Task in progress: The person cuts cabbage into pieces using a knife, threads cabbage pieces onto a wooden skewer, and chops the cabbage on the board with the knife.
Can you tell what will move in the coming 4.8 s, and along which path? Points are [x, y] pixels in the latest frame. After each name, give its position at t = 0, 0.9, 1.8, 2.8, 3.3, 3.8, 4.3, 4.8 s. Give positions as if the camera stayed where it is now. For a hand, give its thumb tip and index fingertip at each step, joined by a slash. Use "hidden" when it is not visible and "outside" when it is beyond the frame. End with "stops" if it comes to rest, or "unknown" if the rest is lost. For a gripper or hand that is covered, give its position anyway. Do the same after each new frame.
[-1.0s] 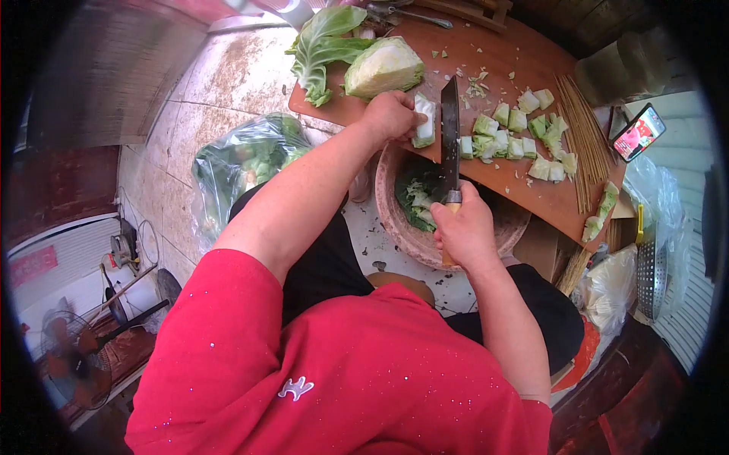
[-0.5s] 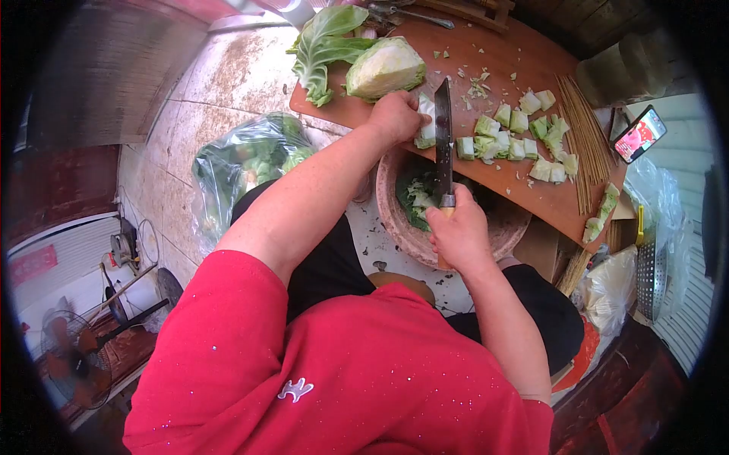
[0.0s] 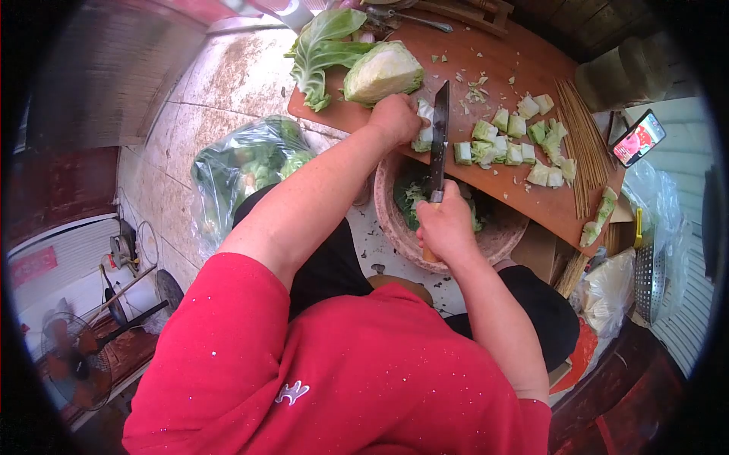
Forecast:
cleaver with wooden handle: [439, 146] [449, 141] [446, 151] [456, 141] [446, 144] [440, 150] [434, 159] [431, 148]
left hand: [425, 125]/[413, 120] [427, 133]/[429, 119] [425, 127]/[417, 118] [424, 131]/[419, 123] [424, 132]/[418, 123] [417, 143]/[409, 134] stops
right hand: [421, 203]/[432, 190] [439, 203]/[449, 184] [450, 213]/[456, 194] [449, 201]/[457, 192] [446, 210]/[452, 196] [443, 215]/[449, 197] [447, 227]/[453, 203] [443, 208]/[448, 192]

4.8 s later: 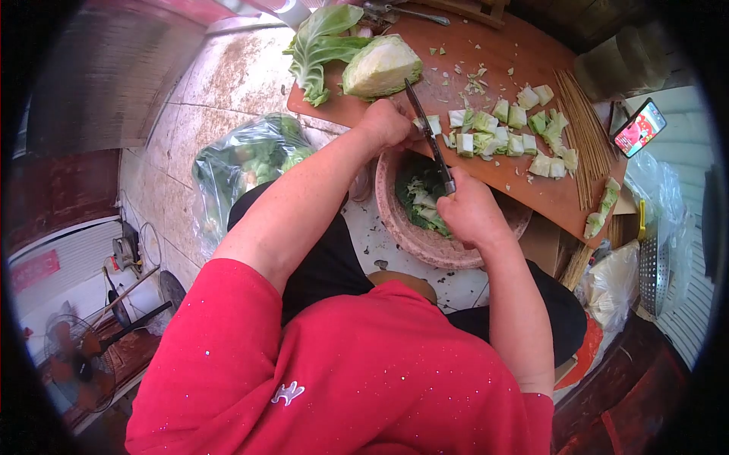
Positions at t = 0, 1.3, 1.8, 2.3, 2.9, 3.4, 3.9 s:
cleaver with wooden handle: [431, 139] [430, 142] [435, 142] [433, 142] [424, 143] [423, 143] [419, 189]
pale green cabbage piece: [416, 129] [407, 133] [408, 131] [410, 133] [405, 133] [406, 133] [384, 71]
left hand: [421, 133]/[410, 132] [398, 139]/[400, 125] [397, 137]/[397, 124] [398, 137]/[399, 127] [394, 138]/[405, 114] [404, 145]/[403, 129] [382, 82]/[385, 69]
right hand: [445, 199]/[450, 183] [432, 202]/[432, 187] [436, 202]/[435, 188] [439, 201]/[442, 192] [425, 201]/[425, 189] [425, 203]/[424, 188] [436, 244]/[443, 215]

